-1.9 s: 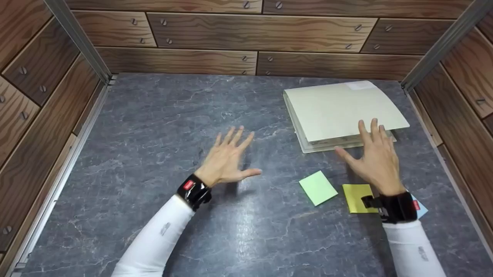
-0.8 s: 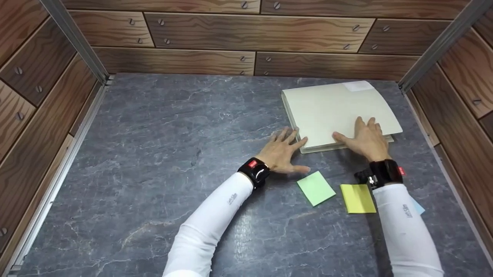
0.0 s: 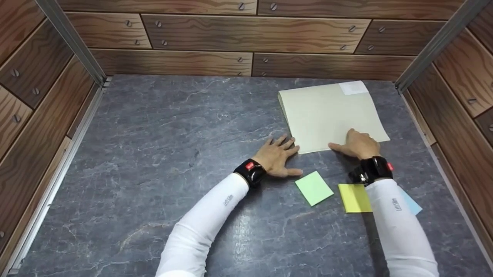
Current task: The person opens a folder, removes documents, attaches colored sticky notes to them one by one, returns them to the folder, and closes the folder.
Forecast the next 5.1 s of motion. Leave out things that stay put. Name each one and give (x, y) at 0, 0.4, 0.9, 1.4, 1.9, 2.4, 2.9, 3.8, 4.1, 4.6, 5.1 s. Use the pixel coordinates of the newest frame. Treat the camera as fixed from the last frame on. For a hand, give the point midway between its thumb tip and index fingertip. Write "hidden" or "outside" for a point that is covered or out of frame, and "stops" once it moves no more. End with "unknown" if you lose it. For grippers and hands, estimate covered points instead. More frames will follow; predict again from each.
cream folder with metal clip: (333, 116) (319, 117) (302, 121) (278, 125) (263, 134) (256, 138) (252, 143) (248, 152) (246, 157) (248, 160) (252, 162)
right hand: (344, 147) (333, 147) (320, 150) (302, 148) (290, 154) (285, 156) (285, 160) (281, 176) (281, 179) (285, 185) (283, 200)

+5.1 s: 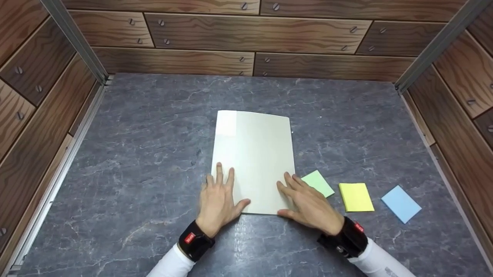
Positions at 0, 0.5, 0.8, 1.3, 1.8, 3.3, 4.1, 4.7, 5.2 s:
cream folder with metal clip: (253, 161) (253, 160) (253, 160) (254, 159) (255, 158) (247, 155) (241, 157) (230, 153) (218, 153)
left hand: (248, 186) (258, 193) (270, 203) (278, 204) (279, 203) (246, 183) (212, 173) (187, 166) (160, 165)
right hand: (284, 199) (286, 203) (290, 201) (291, 202) (294, 198) (288, 193) stops

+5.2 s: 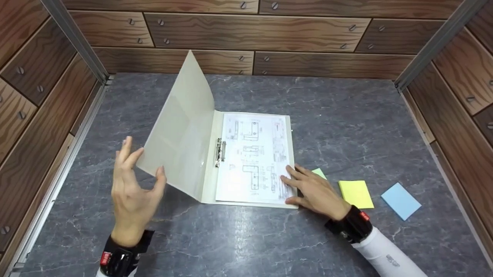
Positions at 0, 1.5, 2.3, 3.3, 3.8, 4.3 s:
cream folder with metal clip: (218, 151) (209, 153) (207, 153) (210, 162) stops
left hand: (160, 162) (173, 166) (219, 177) (222, 187) stops

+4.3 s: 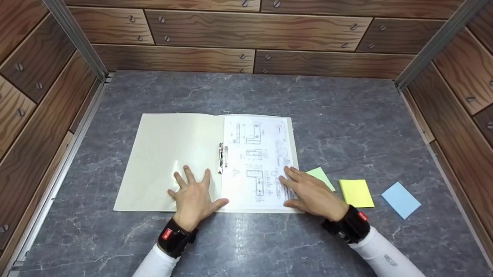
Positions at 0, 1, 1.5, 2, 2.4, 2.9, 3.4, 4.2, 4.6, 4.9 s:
right hand: (289, 193) (258, 171) (234, 159) (227, 159) stops

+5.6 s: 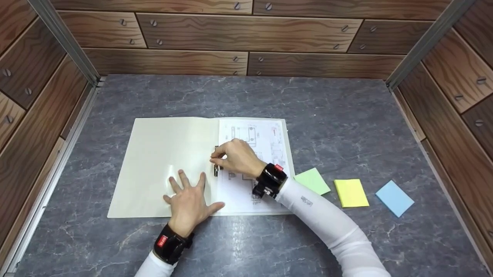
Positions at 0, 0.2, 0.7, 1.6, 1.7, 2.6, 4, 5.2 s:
right hand: (219, 163) (220, 160) (219, 149) (220, 138) (222, 139) (249, 126) (274, 131) (285, 120)

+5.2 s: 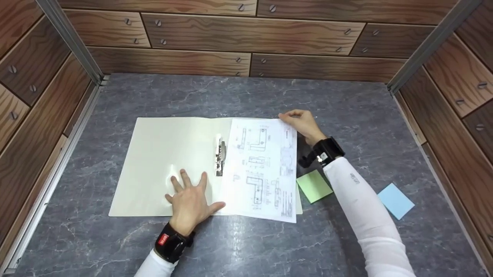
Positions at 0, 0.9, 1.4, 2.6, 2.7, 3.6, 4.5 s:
cream folder with metal clip: (209, 166) (209, 166) (209, 166) (195, 154) (195, 153) (174, 136) (163, 131)
stack of white technical drawings: (262, 168) (263, 167) (263, 169) (275, 159) stops
left hand: (223, 190) (223, 190) (223, 190) (211, 178) (210, 177) (190, 160) (179, 153)
right hand: (286, 122) (285, 162) (289, 170) (306, 164) stops

